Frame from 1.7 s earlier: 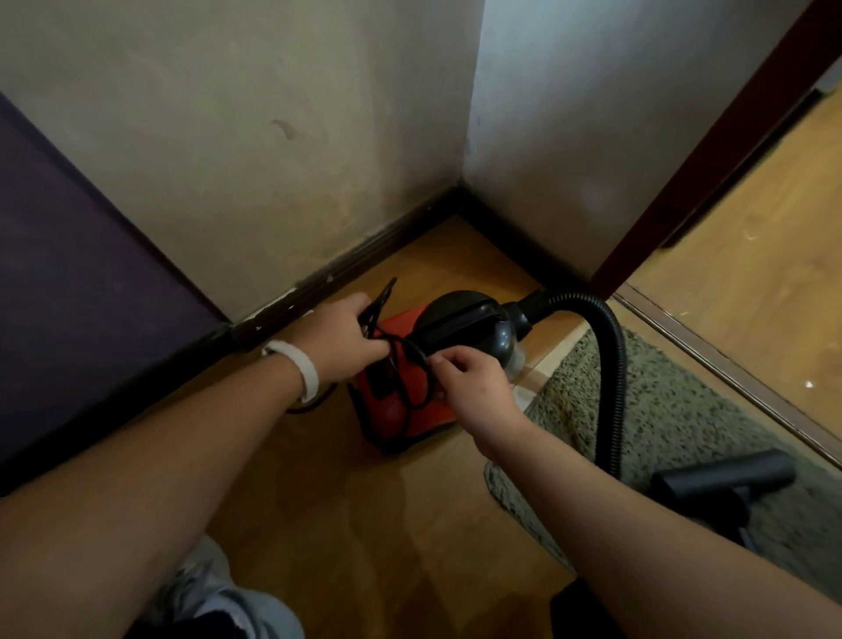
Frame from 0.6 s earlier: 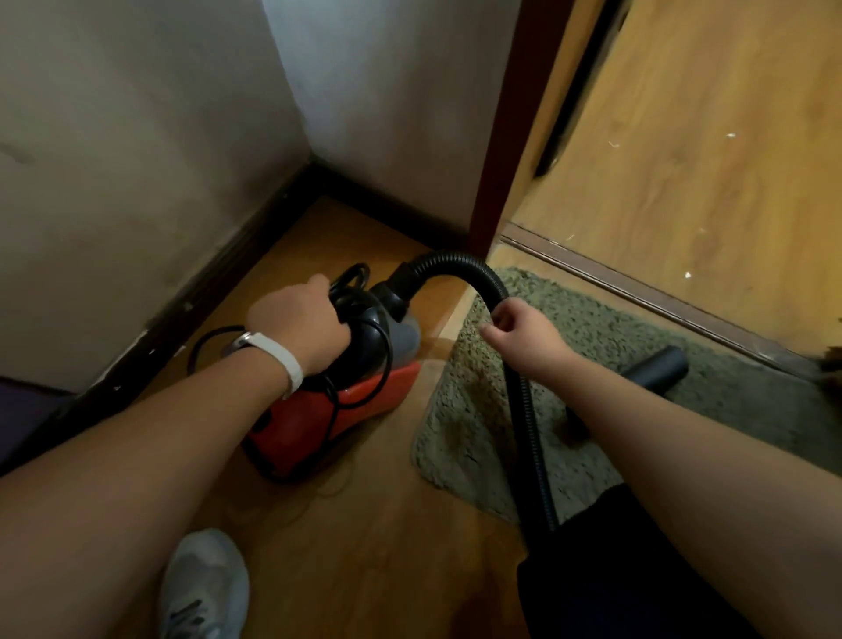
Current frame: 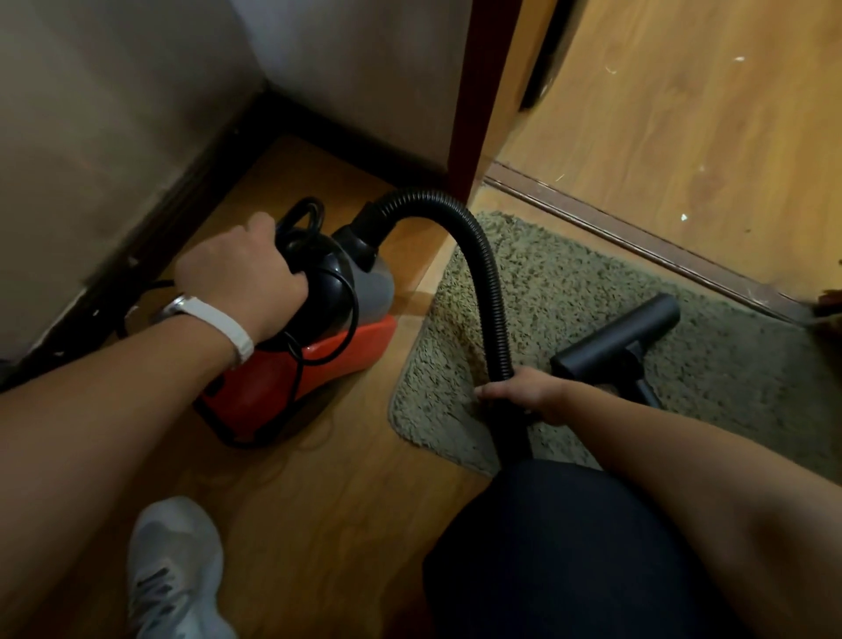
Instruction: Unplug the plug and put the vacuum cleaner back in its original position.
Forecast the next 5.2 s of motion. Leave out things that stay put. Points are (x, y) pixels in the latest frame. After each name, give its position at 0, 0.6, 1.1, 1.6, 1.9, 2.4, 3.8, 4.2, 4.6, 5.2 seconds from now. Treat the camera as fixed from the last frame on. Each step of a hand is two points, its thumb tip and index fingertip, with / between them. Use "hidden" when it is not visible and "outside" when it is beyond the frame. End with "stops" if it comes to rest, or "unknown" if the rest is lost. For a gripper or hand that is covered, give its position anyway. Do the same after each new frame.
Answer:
red and black vacuum cleaner with hose and cord: (305, 336) (294, 336) (257, 275) hidden hidden hidden hidden hidden hidden hidden
left hand: (293, 263)/(262, 241) (288, 274)/(282, 257) (222, 190)/(227, 175) unknown
right hand: (474, 395)/(488, 391) (544, 325)/(556, 320) (675, 195)/(699, 157) unknown

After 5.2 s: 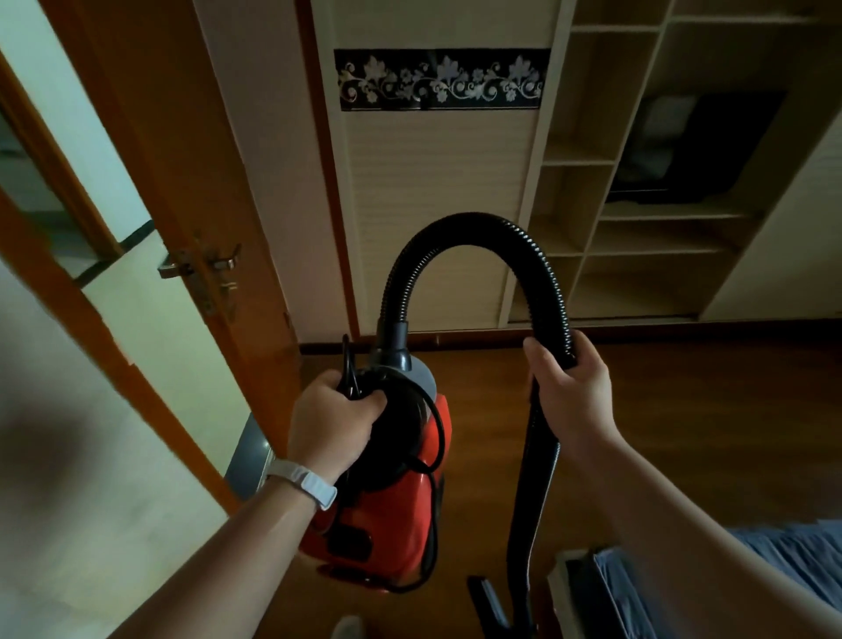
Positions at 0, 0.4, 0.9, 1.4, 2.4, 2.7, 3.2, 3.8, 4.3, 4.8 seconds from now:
red and black vacuum cleaner with hose and cord: (388, 474) (386, 340) (470, 286) (559, 255) (637, 208) (668, 215) (734, 207) (781, 200) (815, 184) outside
left hand: (378, 387)/(369, 394) (396, 300)/(384, 305) (477, 256)/(465, 260) (565, 231)/(553, 235) (653, 199)/(647, 198) (681, 207)/(672, 207) (742, 199)/(733, 200) (793, 194)/(785, 196) (839, 181)/(832, 180) outside
right hand: (528, 340)/(536, 352) (511, 265)/(518, 274) (574, 247)/(579, 251) (666, 225)/(669, 227) (747, 196)/(750, 196) (779, 199)/(780, 196) outside outside outside outside

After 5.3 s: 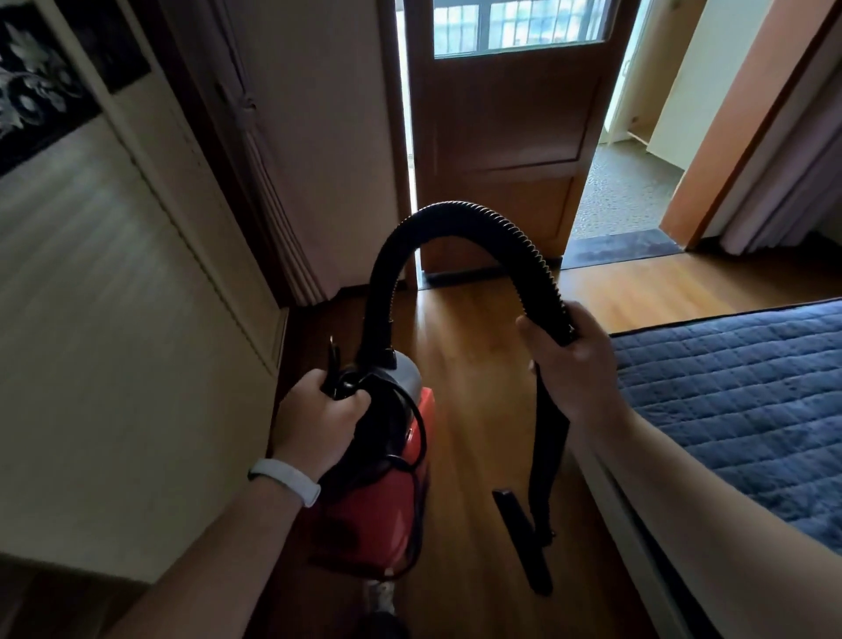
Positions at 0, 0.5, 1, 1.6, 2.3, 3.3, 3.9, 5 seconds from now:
red and black vacuum cleaner with hose and cord: (379, 464) (333, 307) (347, 253) (409, 176) (441, 130) (551, 103) (609, 100) (724, 91)
left hand: (358, 395)/(347, 403) (342, 277)/(331, 280) (352, 233)/(344, 236) (406, 161)/(400, 162) (447, 123)/(443, 123) (561, 95)/(557, 96) (622, 94)/(619, 94) (737, 90)/(736, 89)
right hand: (520, 320)/(532, 322) (446, 218)/(452, 216) (443, 184)/(446, 181) (484, 131)/(487, 130) (505, 95)/(508, 97) (625, 82)/(625, 87) (686, 78)/(686, 81) (815, 72)/(813, 76)

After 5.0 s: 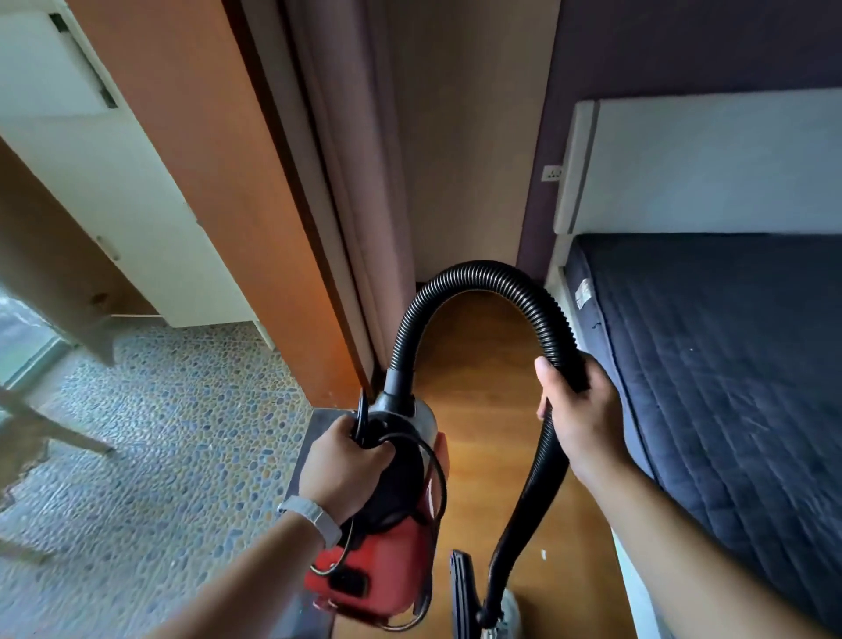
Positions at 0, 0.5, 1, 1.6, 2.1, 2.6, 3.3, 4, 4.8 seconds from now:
red and black vacuum cleaner with hose and cord: (389, 507) (451, 336) (445, 236) (459, 195) (495, 173) (490, 182) (498, 221) (508, 269) (518, 283)
left hand: (386, 447)/(377, 440) (437, 299)/(427, 297) (447, 217)/(439, 218) (459, 181)/(452, 178) (488, 168)/(483, 164) (488, 185)/(485, 182) (494, 237)/(488, 235) (504, 283)/(499, 282) (526, 281)/(516, 282)
right hand: (538, 363)/(547, 375) (571, 237)/(575, 253) (539, 176)/(543, 181) (535, 149)/(538, 155) (553, 143)/(555, 147) (545, 152)/(550, 153) (536, 190)/(541, 189) (542, 241)/(546, 240) (548, 260)/(554, 259)

